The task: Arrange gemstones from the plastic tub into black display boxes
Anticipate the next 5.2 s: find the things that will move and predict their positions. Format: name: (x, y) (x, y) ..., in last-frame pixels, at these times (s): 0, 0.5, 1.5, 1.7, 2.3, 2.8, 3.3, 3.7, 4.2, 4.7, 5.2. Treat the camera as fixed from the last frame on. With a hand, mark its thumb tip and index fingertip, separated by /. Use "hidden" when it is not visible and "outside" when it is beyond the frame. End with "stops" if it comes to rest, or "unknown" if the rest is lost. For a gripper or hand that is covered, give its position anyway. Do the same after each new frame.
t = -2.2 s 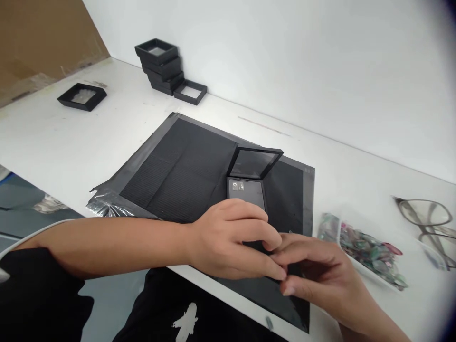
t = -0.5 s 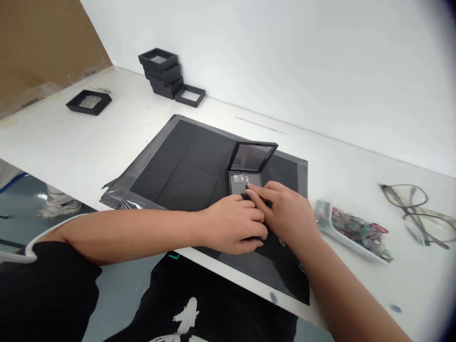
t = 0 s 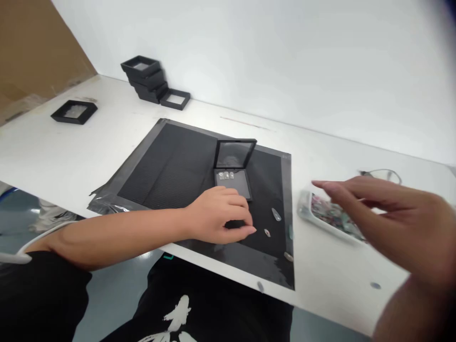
long pale gray gemstone: hidden hidden hidden hidden hidden hidden (386, 254) (340, 251) (332, 257) (327, 260) (327, 264)
left hand: (255, 230)/(247, 228) (311, 228)/(309, 220) (368, 233)/(360, 233) (364, 232)/(359, 234) (449, 248)/(410, 230) unknown
right hand: (315, 188)/(313, 191) (362, 206)/(360, 206) (389, 185)/(384, 207) (385, 186)/(380, 205) (390, 190)/(382, 205) (382, 191)/(378, 206) (364, 193)/(361, 196) (329, 212)/(325, 208) (334, 218)/(335, 219) (325, 214)/(317, 212) (338, 218)/(338, 221)

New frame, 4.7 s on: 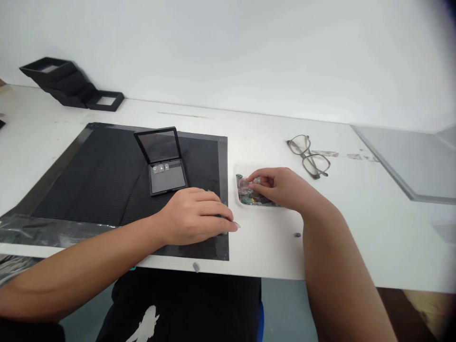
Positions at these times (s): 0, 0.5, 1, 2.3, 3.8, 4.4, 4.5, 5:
pale translucent gemstone: hidden hidden hidden hidden (376, 241) (272, 218) (277, 223) (226, 206)
left hand: (233, 226)/(234, 227) (232, 228)/(233, 230) (232, 230)/(233, 231) (230, 224)/(234, 227) (266, 194)/(262, 195) (263, 209)/(274, 210) (269, 212)/(277, 213) (211, 209)/(224, 194)
right hand: (252, 185)/(249, 186) (259, 187)/(262, 189) (257, 182)/(265, 185) (287, 165)/(283, 178) (384, 259)/(366, 237) (279, 213)/(276, 217) (284, 215)/(277, 220) (247, 186)/(251, 183)

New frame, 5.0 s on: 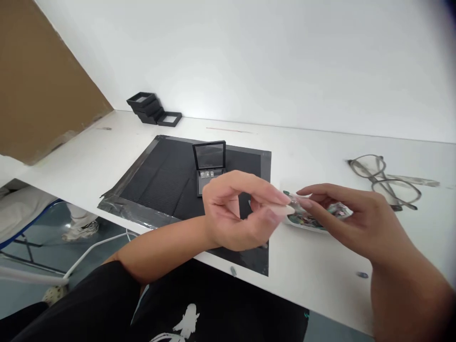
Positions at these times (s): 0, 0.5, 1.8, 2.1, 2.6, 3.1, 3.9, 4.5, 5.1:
pale translucent gemstone: (286, 210) (254, 237) (227, 214) (228, 218) (223, 174) (218, 175) stops
left hand: (279, 207)/(280, 201) (269, 232)/(256, 231) (225, 217)/(233, 222) (227, 223)/(228, 228) (233, 275)/(211, 251) (225, 231)/(208, 228) (227, 229)/(209, 227) (227, 229)/(210, 227) (230, 227)/(216, 228)
right hand: (298, 201)/(300, 200) (306, 193)/(317, 194) (233, 222)/(220, 204) (236, 224)/(221, 207) (226, 176)/(231, 175) (220, 178)/(222, 174) (218, 175)/(219, 174) (229, 182)/(216, 171) (303, 173)/(301, 157)

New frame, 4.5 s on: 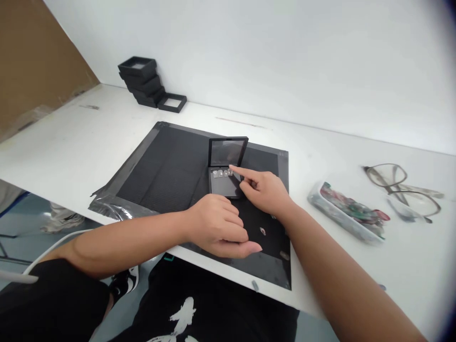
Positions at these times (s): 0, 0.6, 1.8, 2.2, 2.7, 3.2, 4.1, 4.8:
small clear glittery gemstone: hidden hidden hidden hidden hidden (317, 199) (331, 259) (279, 248)
left hand: (259, 246)/(233, 240) (259, 242)/(239, 240) (254, 246)/(245, 245) (253, 245)/(246, 243) (257, 242)/(246, 240) (256, 244)/(243, 240) (268, 250)/(273, 235) (279, 259)/(281, 247)
right hand: (246, 183)/(230, 169) (348, 184)/(338, 163) (329, 209)/(319, 205) (334, 202)/(325, 192) (295, 204)/(296, 205) (319, 195)/(319, 196) (328, 250)/(333, 250) (279, 250)/(284, 254)

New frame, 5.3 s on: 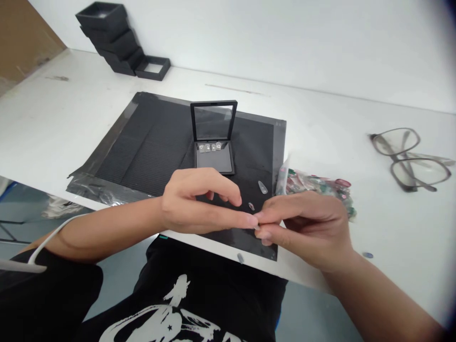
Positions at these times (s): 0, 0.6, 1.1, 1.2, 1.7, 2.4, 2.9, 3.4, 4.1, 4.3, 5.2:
clear plastic tub of gemstones: (318, 189) (318, 189) (318, 189) (318, 189) (322, 195) (325, 195) (326, 191) stops
open black display box: (213, 141) (213, 141) (213, 141) (213, 141) (213, 141) (213, 141) (213, 141) (212, 137) (210, 134) stops
small clear glittery gemstone: (256, 224) (260, 201) (231, 148) (225, 146) (223, 147) (223, 144) hidden hidden hidden (223, 136) (223, 136)
left hand: (249, 218)/(250, 221) (243, 223)/(239, 228) (230, 266)/(213, 233) (229, 256)/(213, 230) (234, 234)/(210, 223) (236, 226)/(214, 218) (237, 225)/(216, 215) (237, 216)/(218, 210) (229, 184)/(220, 175) (228, 183)/(225, 169) (231, 212)/(234, 217)
right hand: (255, 231)/(255, 223) (258, 210)/(254, 193) (231, 154)/(229, 146) (229, 151)/(225, 145) (224, 150)/(221, 146) (222, 156)/(223, 142) (214, 168)/(226, 143) (218, 164)/(225, 143) (224, 152)/(223, 137) (225, 151)/(226, 132) (392, 175)/(380, 180)

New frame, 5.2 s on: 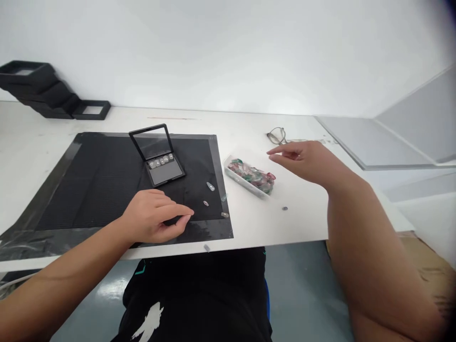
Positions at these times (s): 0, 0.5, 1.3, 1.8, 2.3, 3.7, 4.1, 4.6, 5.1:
pink gemstone: hidden hidden hidden hidden hidden (270, 141) (233, 174) (182, 217) (164, 211)
left hand: (186, 212)/(189, 214) (185, 208)/(177, 217) (179, 211)/(177, 218) (186, 213)/(181, 220) (187, 211)/(179, 219) (188, 206)/(181, 214) (186, 215)/(188, 194) (187, 231)/(179, 218) (159, 206)/(163, 211)
right hand: (271, 157)/(271, 161) (253, 166)/(249, 162) (251, 163)/(250, 166) (240, 169)/(230, 171) (243, 168)/(241, 172) (272, 131)/(276, 151) (233, 161)/(237, 180) (178, 201)/(185, 222) (176, 212)/(184, 213)

